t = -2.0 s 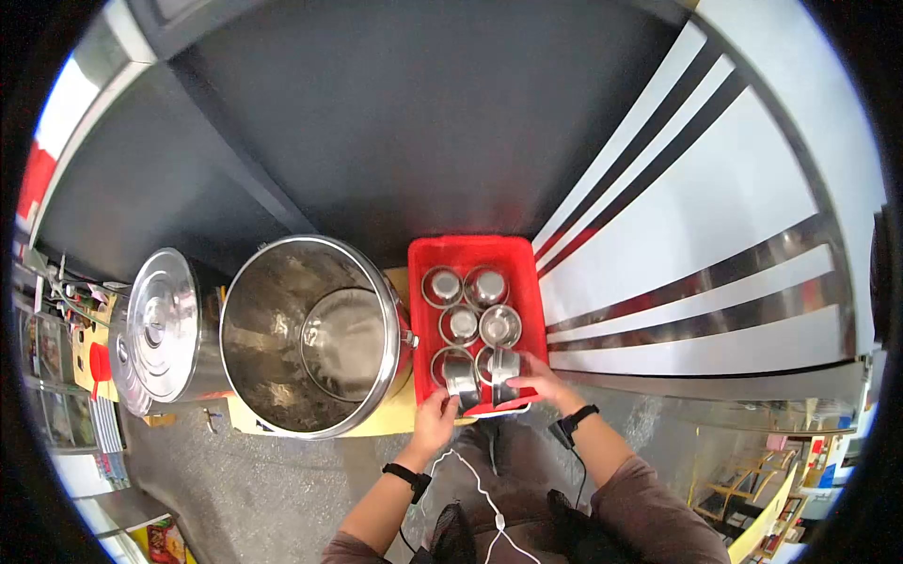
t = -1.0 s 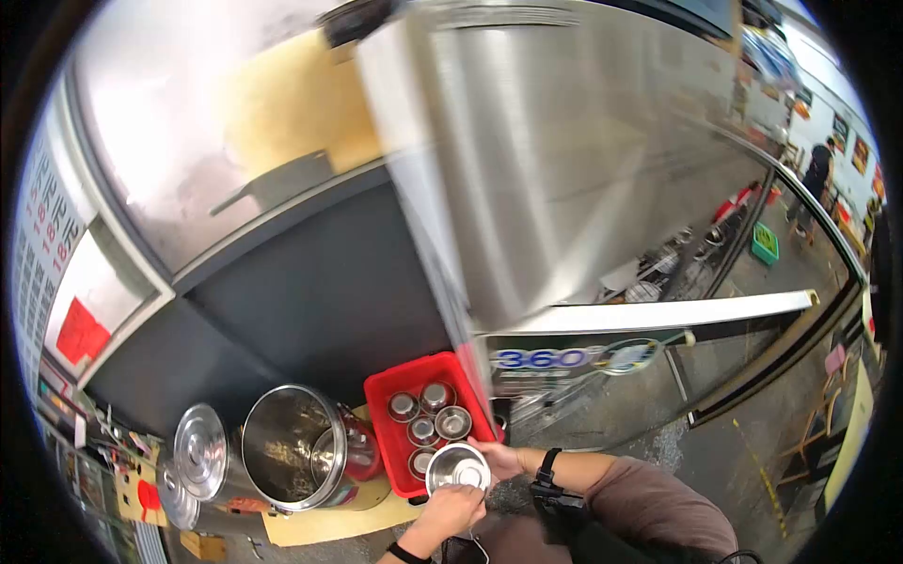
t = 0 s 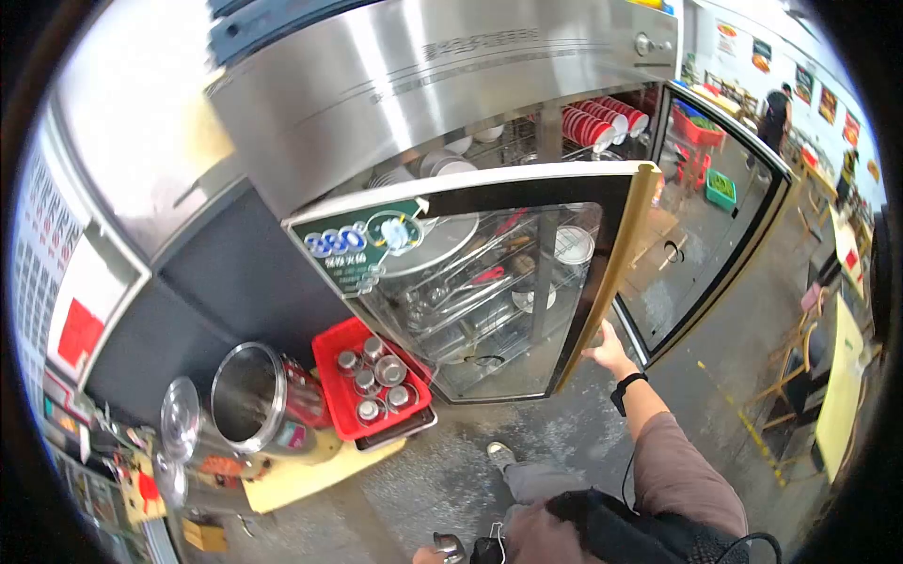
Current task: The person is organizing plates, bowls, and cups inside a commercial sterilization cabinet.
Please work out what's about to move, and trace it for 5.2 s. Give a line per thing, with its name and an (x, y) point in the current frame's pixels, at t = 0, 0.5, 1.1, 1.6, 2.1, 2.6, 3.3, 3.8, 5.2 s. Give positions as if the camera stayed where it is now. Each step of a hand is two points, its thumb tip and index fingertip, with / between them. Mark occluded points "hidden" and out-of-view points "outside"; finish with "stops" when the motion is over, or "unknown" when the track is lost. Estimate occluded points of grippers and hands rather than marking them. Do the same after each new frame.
stack of steel bowls: (449, 547) (522, 508) (607, 443) (591, 281) (521, 204) (508, 196) hidden hidden (506, 183)
glass cabinet door with sticker: (480, 289) (381, 389) stops
left hand: (449, 549)/(439, 552) outside (599, 452)/(588, 454) (566, 293)/(574, 294) (534, 233)/(532, 230) (525, 220)/(523, 214) (515, 220)/(508, 221) (516, 237)/(505, 229) (514, 244)/(504, 231)
right hand: (581, 352)/(596, 314) (618, 441)/(621, 431) (718, 417)/(718, 411) (693, 376)/(693, 370) (650, 306)/(650, 301) (622, 264)/(619, 262) (554, 196)/(552, 195) (528, 198)/(524, 195) (540, 163)/(538, 160)

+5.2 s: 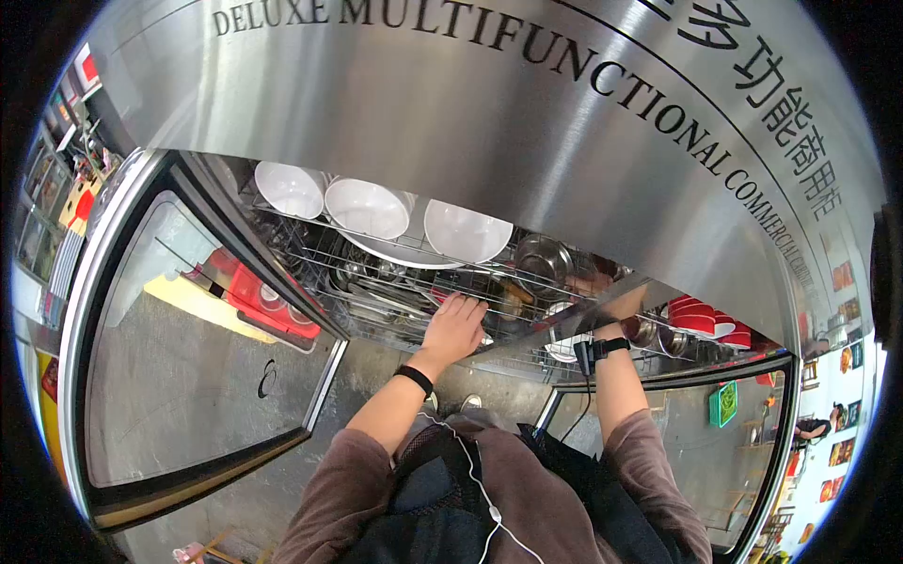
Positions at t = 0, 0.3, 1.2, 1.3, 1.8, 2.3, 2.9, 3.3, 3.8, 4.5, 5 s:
left hand: (479, 327)/(483, 305) (479, 326)/(484, 304) (478, 324)/(485, 304) (478, 324)/(484, 304) (477, 322)/(484, 304) (477, 325)/(485, 303) (477, 325)/(484, 304) (473, 338)/(482, 318) (392, 447)/(394, 447) (409, 452)/(413, 456) (401, 496)/(397, 499)
right hand: (610, 269)/(613, 262) (611, 272)/(614, 265) (603, 282)/(604, 276) (607, 291)/(607, 286) (623, 317)/(622, 323) (604, 311)/(606, 308) (615, 315)/(621, 315) (614, 332)/(623, 326) (619, 331)/(625, 329) (553, 434)/(556, 430) (577, 438)/(575, 438)

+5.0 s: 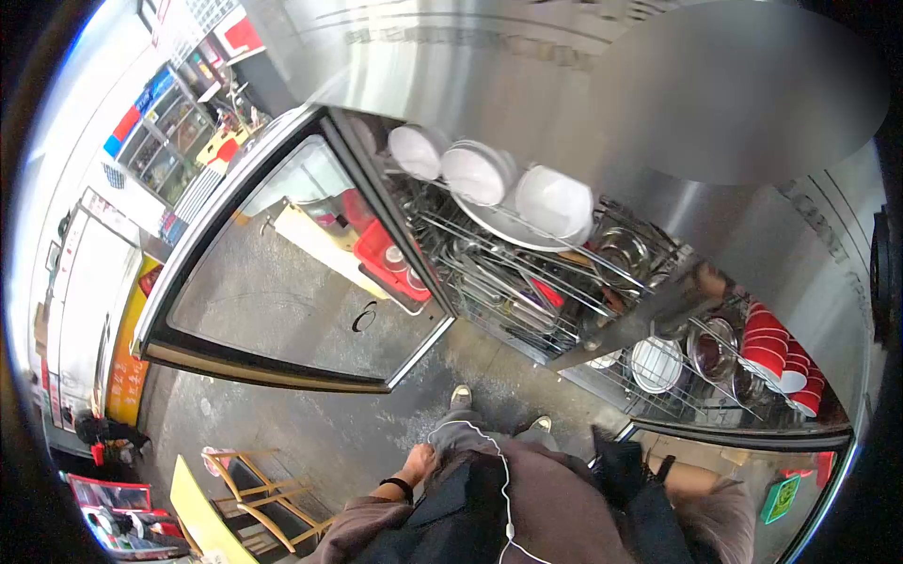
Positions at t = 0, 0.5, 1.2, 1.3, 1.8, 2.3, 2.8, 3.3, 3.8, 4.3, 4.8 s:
left hand: (438, 456)/(433, 459) (382, 422)/(381, 423) (426, 346)/(427, 345) (423, 372)/(419, 369) (564, 349)/(583, 333) (632, 512)/(667, 507) (599, 464)/(616, 475) (584, 350)/(602, 337) (569, 343)/(592, 294) (570, 340)/(591, 295) (566, 327)/(589, 296)
right hand: (624, 465)/(623, 465) (528, 429)/(531, 426) (513, 411)/(523, 404) (539, 433)/(549, 428) (620, 461)/(622, 461) (618, 468)/(621, 466) (594, 489)/(584, 472) (599, 480)/(595, 471) (703, 377)/(710, 375) (697, 360)/(699, 360) (694, 357)/(697, 361)

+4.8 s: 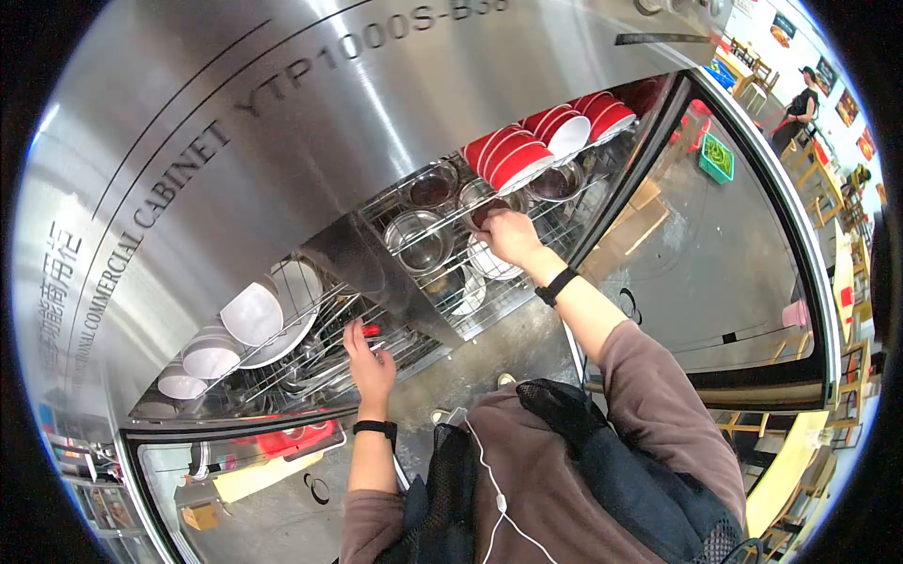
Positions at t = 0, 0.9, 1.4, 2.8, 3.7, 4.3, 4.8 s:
small steel bowl: (492, 209) (471, 197) (543, 180) (565, 171) stops
shallow steel bowl: (491, 211) (491, 211) (491, 211) (490, 211) (508, 195) (509, 205) (509, 205)
right hand: (482, 237)/(490, 233) (488, 235)/(489, 232) (537, 213)/(535, 206) (488, 244)/(493, 237) (512, 226)/(512, 223) (567, 191)/(566, 185) (568, 193)/(568, 181)

